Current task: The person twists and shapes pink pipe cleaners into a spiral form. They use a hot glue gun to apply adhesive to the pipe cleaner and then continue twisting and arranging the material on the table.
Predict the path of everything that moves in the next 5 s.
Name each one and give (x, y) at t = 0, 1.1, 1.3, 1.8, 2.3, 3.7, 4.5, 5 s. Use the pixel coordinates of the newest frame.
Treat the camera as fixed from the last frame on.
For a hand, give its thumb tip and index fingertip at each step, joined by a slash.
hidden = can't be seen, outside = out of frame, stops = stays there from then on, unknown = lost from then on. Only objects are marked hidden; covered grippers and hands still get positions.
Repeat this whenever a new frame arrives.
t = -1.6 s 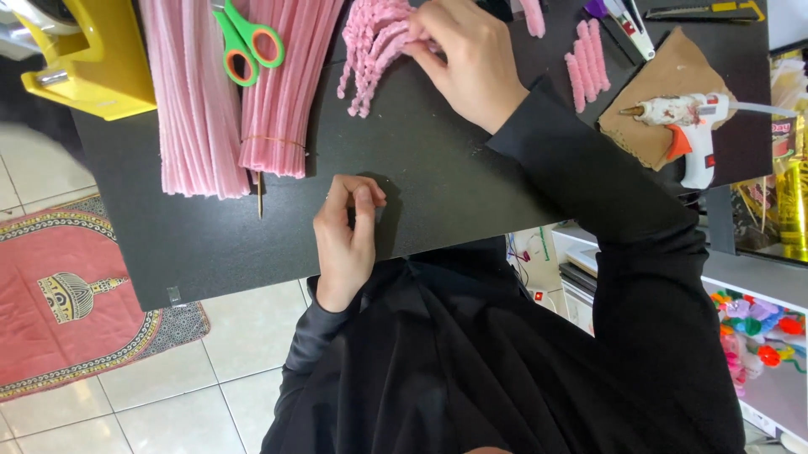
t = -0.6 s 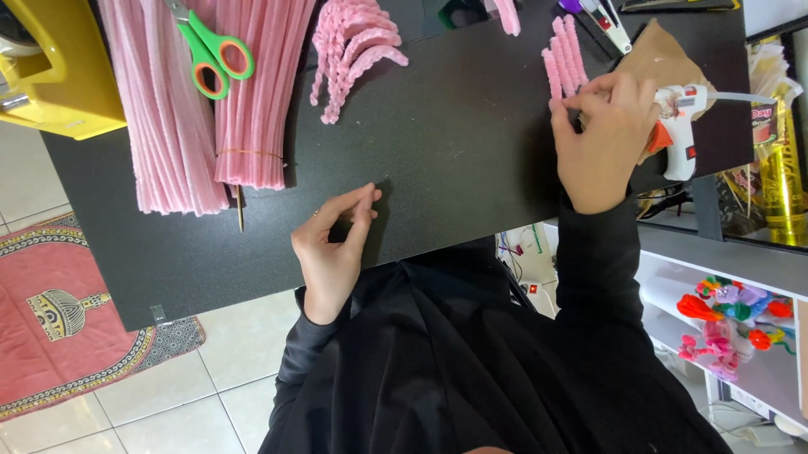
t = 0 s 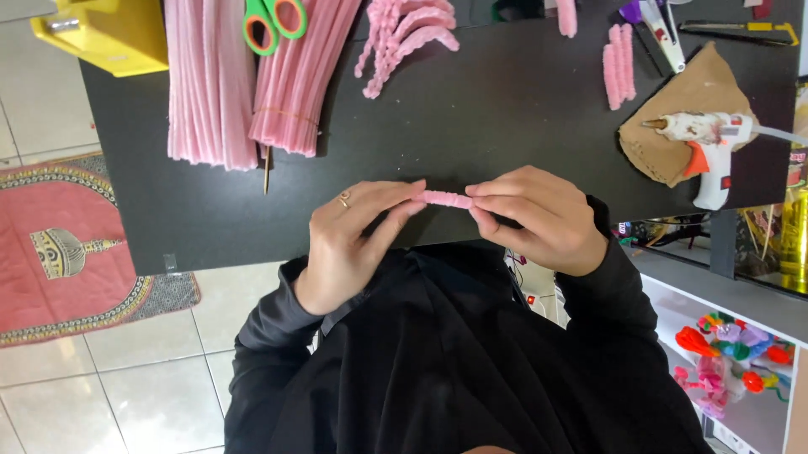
coiled pink pipe cleaner: (444, 199) (432, 199) (433, 197) (434, 207) (434, 213) (426, 252) (425, 242) (418, 228)
left hand: (424, 206)/(424, 188) (382, 204)/(380, 206) (350, 208)/(346, 208) (286, 218)/(281, 225) (275, 226)/(269, 233) (419, 171)/(413, 153) (427, 172)/(423, 161) (399, 129)/(408, 126)
right hand: (476, 196)/(475, 203) (486, 195)/(484, 196) (516, 195)/(517, 190) (585, 203)/(588, 191) (601, 207)/(607, 195) (423, 172)/(425, 158) (427, 180)/(451, 162) (418, 139)/(392, 177)

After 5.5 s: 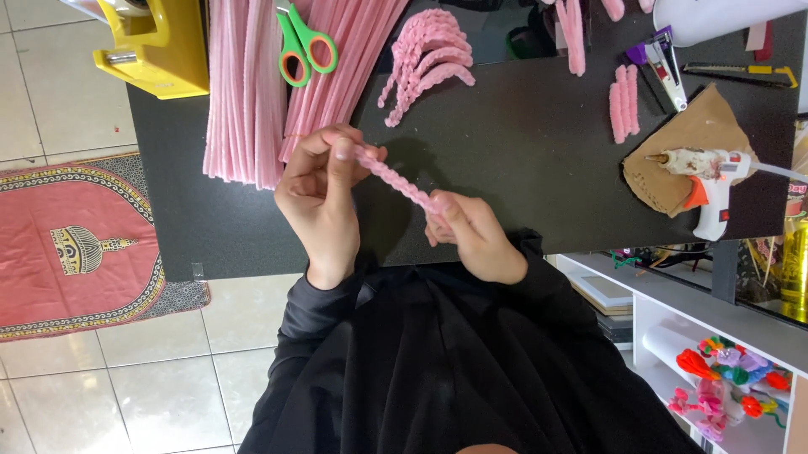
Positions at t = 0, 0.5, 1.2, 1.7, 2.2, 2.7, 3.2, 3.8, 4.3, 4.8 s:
coiled pink pipe cleaner: (399, 183) (376, 172) (371, 167) (380, 166) (403, 159) (411, 160) (524, 47) (599, 9) outside outside
short folded pink pipe cleaner: (574, 42) (574, 42) (574, 42) (574, 42) (574, 42) (574, 42) (574, 42) (554, 39) (548, 48) (590, 6)
short folded pink pipe cleaner: hidden hidden hidden hidden (575, 25) (575, 25) (575, 25) (563, 21) (554, 30) (527, 4)
short folded pink pipe cleaner: hidden hidden hidden hidden (586, 26) (586, 26) (586, 26) (569, 25) (552, 35) (582, 5)
left hand: (343, 140)/(354, 138) (293, 137)/(309, 136) (292, 135)/(306, 132) (299, 139)/(313, 132) (326, 144)/(298, 157) (347, 144)/(317, 175) (378, 158)/(365, 140) (387, 145)/(397, 133) (382, 147)/(394, 132) (359, 143)/(367, 127)
right hand: (440, 196)/(447, 237) (405, 212)/(426, 173) (428, 179)/(434, 167) (438, 182)/(441, 174) (468, 164)/(464, 172) (449, 163)/(459, 116) (538, 80)/(536, 67) (579, 40)/(575, 44) (576, 31)/(592, 22) (610, 1)/(622, 22)

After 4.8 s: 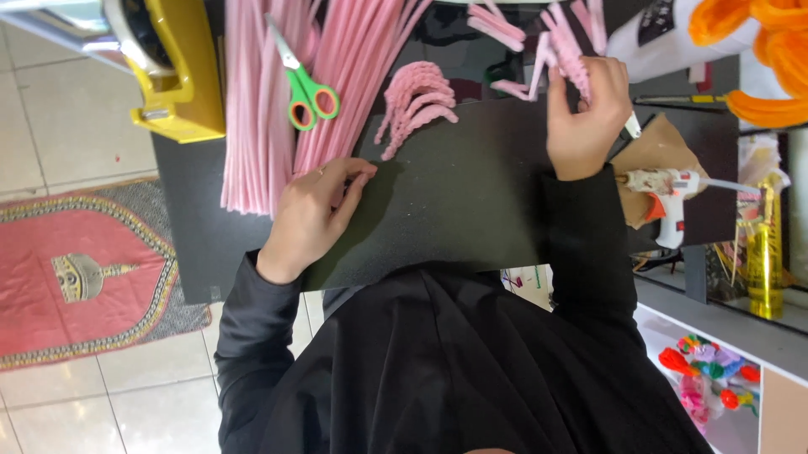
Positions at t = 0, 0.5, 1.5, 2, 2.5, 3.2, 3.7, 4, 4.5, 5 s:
coiled pink pipe cleaner: (571, 57) (475, 190) (433, 168) (458, 147) (499, 146) (484, 84) (474, 169) (464, 170) (431, 180) (418, 185)
short folded pink pipe cleaner: (550, 57) (425, 220) (408, 166) (418, 206) (431, 220) (452, 219) (469, 218) (476, 223) hidden hidden
short folded pink pipe cleaner: (510, 88) (510, 88) (510, 88) (510, 88) (510, 88) (486, 90) (408, 171) (409, 181) (375, 168) (380, 165)
short folded pink pipe cleaner: (538, 68) (514, 73) stops
left hand: (362, 181)/(368, 168) (421, 229)/(416, 175) (407, 185)/(403, 171) (427, 201)/(430, 188) (436, 221)/(439, 212) (406, 232)/(416, 221) (422, 213)/(406, 159) (425, 208)/(426, 182) (387, 184)/(376, 175) (384, 182)/(380, 173)
right hand: (560, 64)/(571, 80) (434, 206)/(430, 198) (437, 188)/(432, 179) (454, 146)/(437, 150) (511, 128)/(498, 130) (499, 100)/(509, 100) (408, 182)/(411, 174) (417, 196)/(419, 190) (435, 186)/(433, 186) (423, 194)/(417, 195)

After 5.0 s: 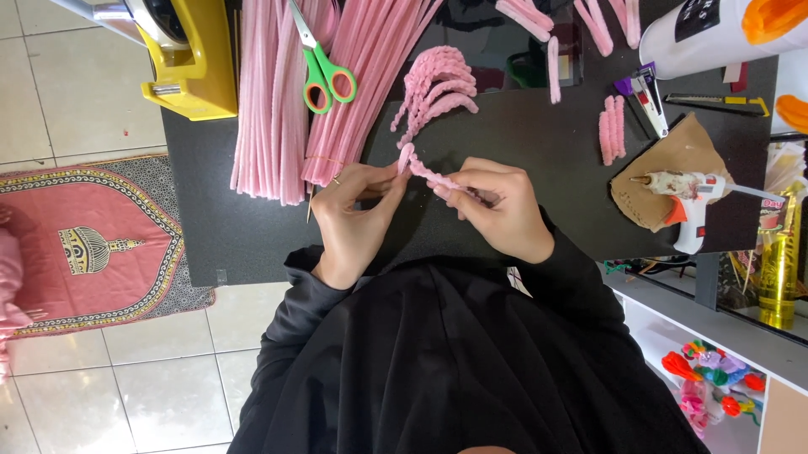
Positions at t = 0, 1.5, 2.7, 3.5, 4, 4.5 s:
coiled pink pipe cleaner: (437, 179) (446, 162) (539, 136) (518, 124) (453, 169) (448, 160)
short folded pink pipe cleaner: hidden (483, 239) (476, 212) (523, 233) (481, 247) (461, 246)
short folded pink pipe cleaner: (405, 159) (408, 161) (460, 204) (527, 224) (484, 243) (464, 243)
short folded pink pipe cleaner: (553, 69) (553, 69) (553, 69) (470, 116) (404, 162) (423, 162)
left hand: (402, 175)/(398, 165) (413, 170)/(404, 163) (454, 213)/(448, 218) (442, 184)/(440, 149) (415, 172)/(421, 147) (420, 183)/(426, 159)
right hand: (442, 188)/(436, 189) (449, 173)/(448, 165) (565, 101)/(543, 100) (475, 139)/(486, 147) (436, 168)/(438, 174) (430, 157)/(431, 159)

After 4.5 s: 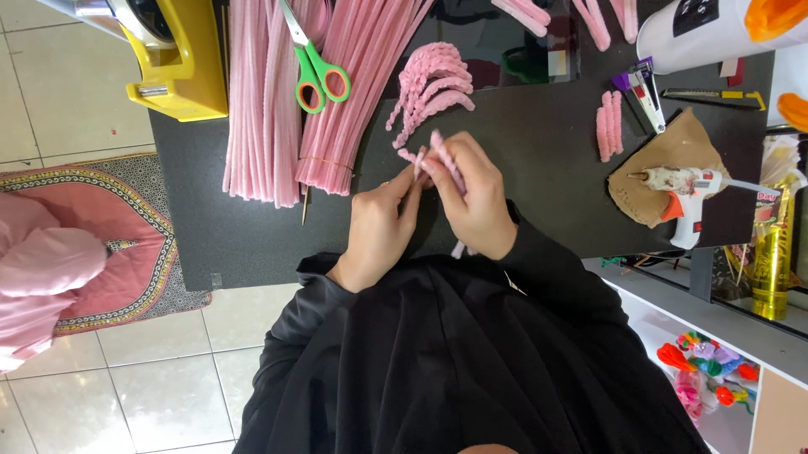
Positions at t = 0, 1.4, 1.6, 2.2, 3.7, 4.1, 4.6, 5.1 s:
coiled pink pipe cleaner: (446, 161) (491, 136) (497, 127) (519, 209) (453, 214) (456, 213) (448, 186) (441, 195)
short folded pink pipe cleaner: (460, 248) (450, 236) hidden hidden hidden hidden hidden (421, 243)
short folded pink pipe cleaner: (462, 245) (453, 224) hidden hidden hidden hidden hidden (426, 243)
short folded pink pipe cleaner: (419, 163) (459, 204) hidden hidden hidden hidden hidden (416, 246)
left hand: (416, 184)/(423, 159) (459, 199)/(479, 195) (450, 189)/(459, 197) (426, 221)/(438, 225) (425, 224)/(428, 249) (436, 232)/(438, 266) (423, 204)/(421, 205) (446, 219)/(454, 209)
right hand: (427, 159)/(428, 160) (514, 82)/(496, 119) (524, 76)/(507, 109) (485, 209)/(467, 178) (439, 227)/(420, 219) (434, 230)/(438, 225) (438, 183)/(439, 198) (437, 197)/(435, 202)

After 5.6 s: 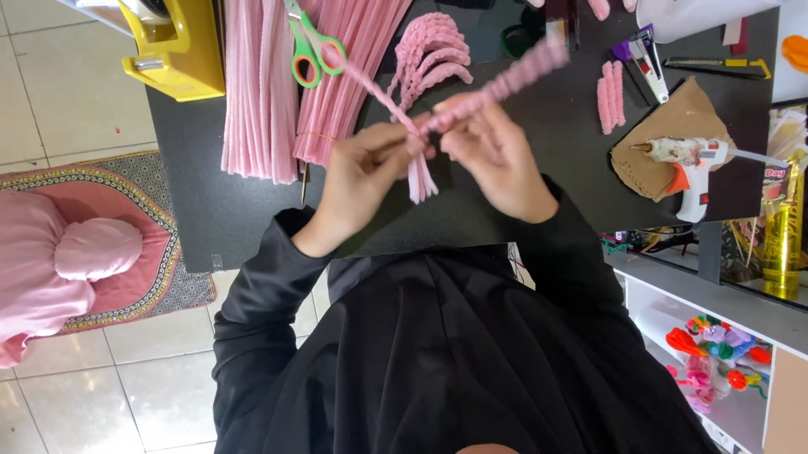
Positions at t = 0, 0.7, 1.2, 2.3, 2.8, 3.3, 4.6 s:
coiled pink pipe cleaner: (425, 129) (425, 128) (419, 126) (417, 140) (411, 134) (416, 137) (416, 146)
short folded pink pipe cleaner: (422, 179) (416, 177) (425, 174) (431, 179) (420, 176) (434, 182) (425, 200)
short folded pink pipe cleaner: (428, 179) (429, 181) (442, 176) (451, 170) (423, 171) (445, 180) (436, 197)
short folded pink pipe cleaner: (415, 180) (436, 153) (438, 159) (441, 148) (418, 164) (455, 136) (455, 150)
left hand: (425, 147)/(431, 131) (429, 140)/(424, 129) (424, 136)/(421, 125) (418, 153)/(426, 136) (424, 148)/(423, 125) (428, 165)/(428, 130) (423, 166)/(429, 140)
right hand: (443, 133)/(439, 116) (434, 168)/(433, 158) (443, 161)/(438, 159) (438, 170)/(434, 164) (426, 164)/(422, 164) (440, 168)/(429, 171) (432, 177)/(425, 176)

